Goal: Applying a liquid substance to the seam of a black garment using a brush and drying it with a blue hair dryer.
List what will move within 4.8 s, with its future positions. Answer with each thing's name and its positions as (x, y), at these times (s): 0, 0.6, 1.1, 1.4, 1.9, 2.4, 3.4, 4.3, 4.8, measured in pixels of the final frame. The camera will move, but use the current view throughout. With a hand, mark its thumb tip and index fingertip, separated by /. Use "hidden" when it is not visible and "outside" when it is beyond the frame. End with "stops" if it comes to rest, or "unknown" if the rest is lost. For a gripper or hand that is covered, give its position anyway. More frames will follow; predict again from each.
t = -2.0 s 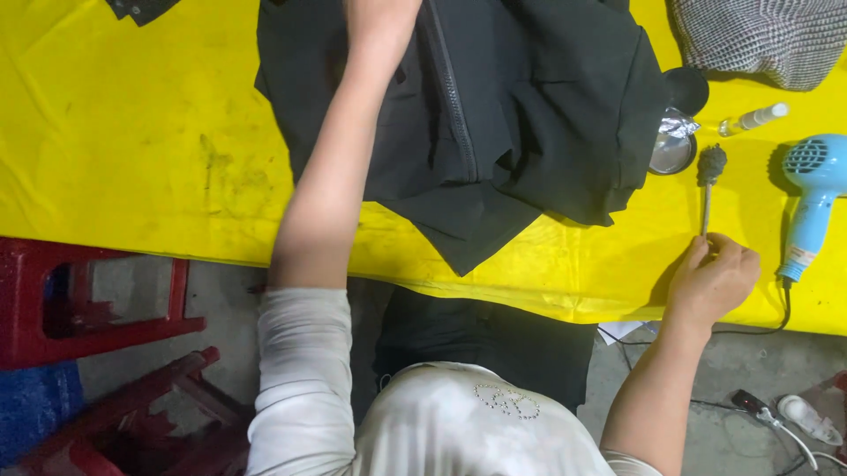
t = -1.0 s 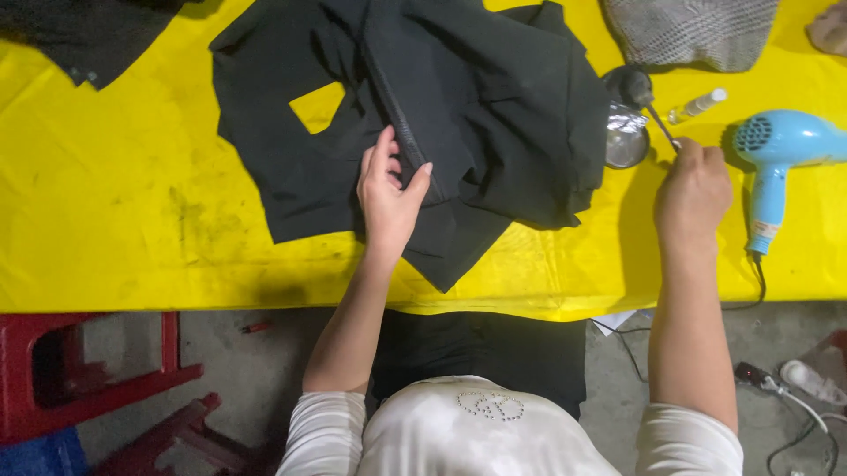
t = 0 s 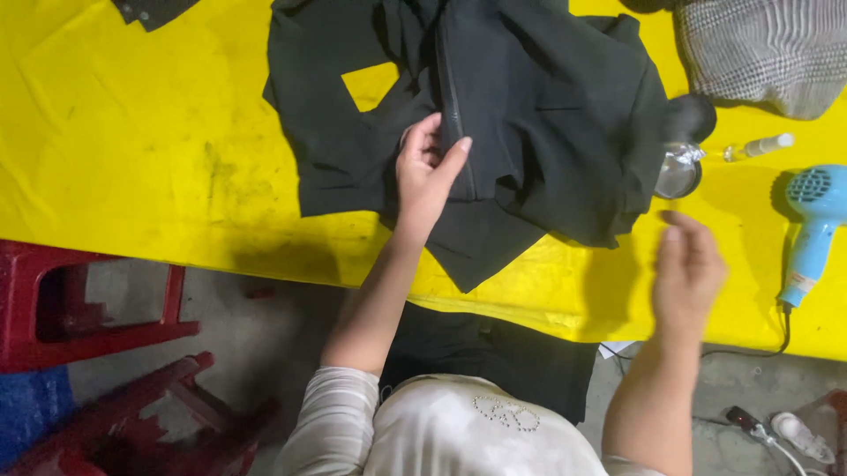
swab brush with dark padded tip: (678, 169) (539, 164) (498, 160) (589, 137) (621, 122) (596, 129) (531, 153) (497, 164) (488, 163)
left hand: (469, 141)/(445, 117) (470, 77)/(463, 64) (434, 111)/(434, 99) stops
right hand: (671, 226)/(663, 212) (553, 210)/(556, 182) (524, 206)/(514, 176) (593, 194)/(593, 160) (610, 185)/(617, 146) (591, 191)/(596, 148) (550, 206)/(540, 172) (518, 222)/(503, 192) (511, 227)/(497, 195)

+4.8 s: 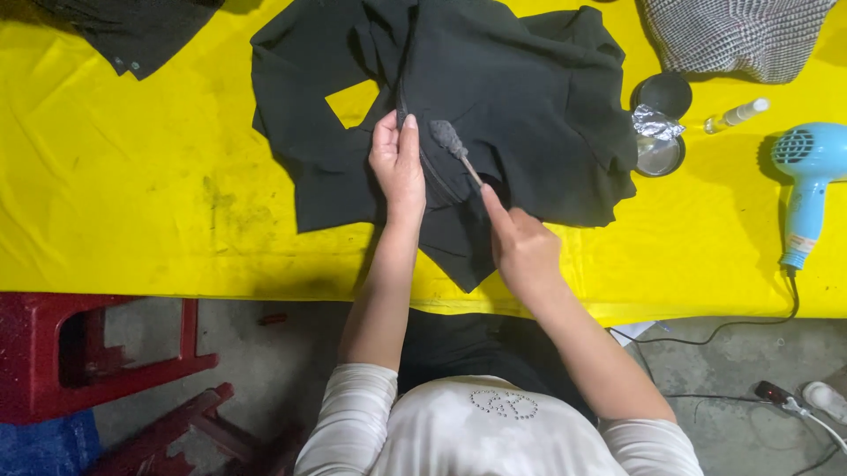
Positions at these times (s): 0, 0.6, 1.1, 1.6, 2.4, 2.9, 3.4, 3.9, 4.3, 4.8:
swab brush with dark padded tip: (463, 159) (488, 145) (730, 149) (694, 157) stops
small clear spray bottle: (736, 115) (736, 115) (736, 115) (736, 115) (489, 116) (450, 94) (535, 24) (525, 90) (490, 119) (521, 121)
right hand: (499, 221)/(481, 191) (514, 201)/(500, 170) (711, 193)/(722, 181) (745, 126)/(799, 107) (476, 135)/(467, 102) (437, 95)/(432, 84) (536, 29)/outside (521, 96)/(493, 74) (483, 132)/(456, 112) (513, 128)/(503, 108)

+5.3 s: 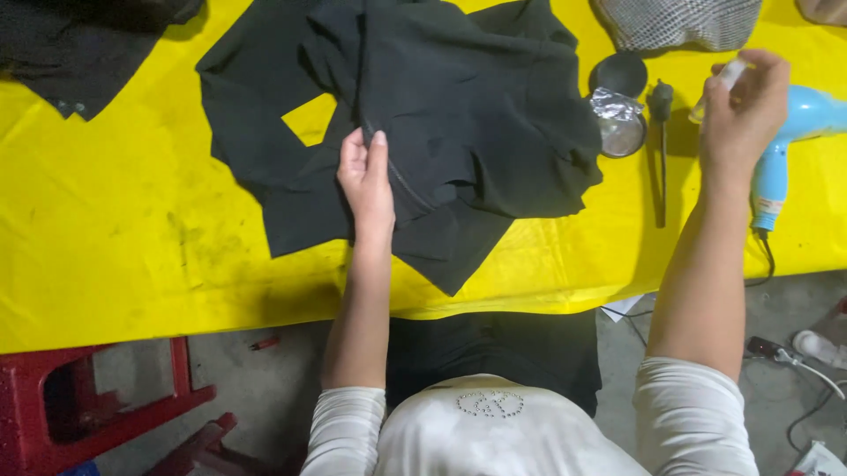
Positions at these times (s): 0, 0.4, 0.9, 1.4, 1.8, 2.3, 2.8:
swab brush with dark padded tip: (662, 151) (662, 151) (662, 151) (667, 134) (678, 120) (672, 158) (672, 158)
small clear spray bottle: (719, 87) (712, 115) stops
black zippered garment: (413, 127) (415, 124) (416, 124) (407, 132) (407, 133) (412, 127) (400, 139)
left hand: (377, 137)/(376, 128) (380, 134)/(378, 124) (387, 135)/(381, 123) (385, 138)/(383, 129) (393, 143)/(386, 128) stops
right hand: (716, 79)/(742, 56) (708, 110)/(738, 92) (702, 159)/(746, 141) (673, 174)/(674, 174) (682, 175)/(686, 170) (744, 172)/(782, 163) (807, 199)/(800, 197)

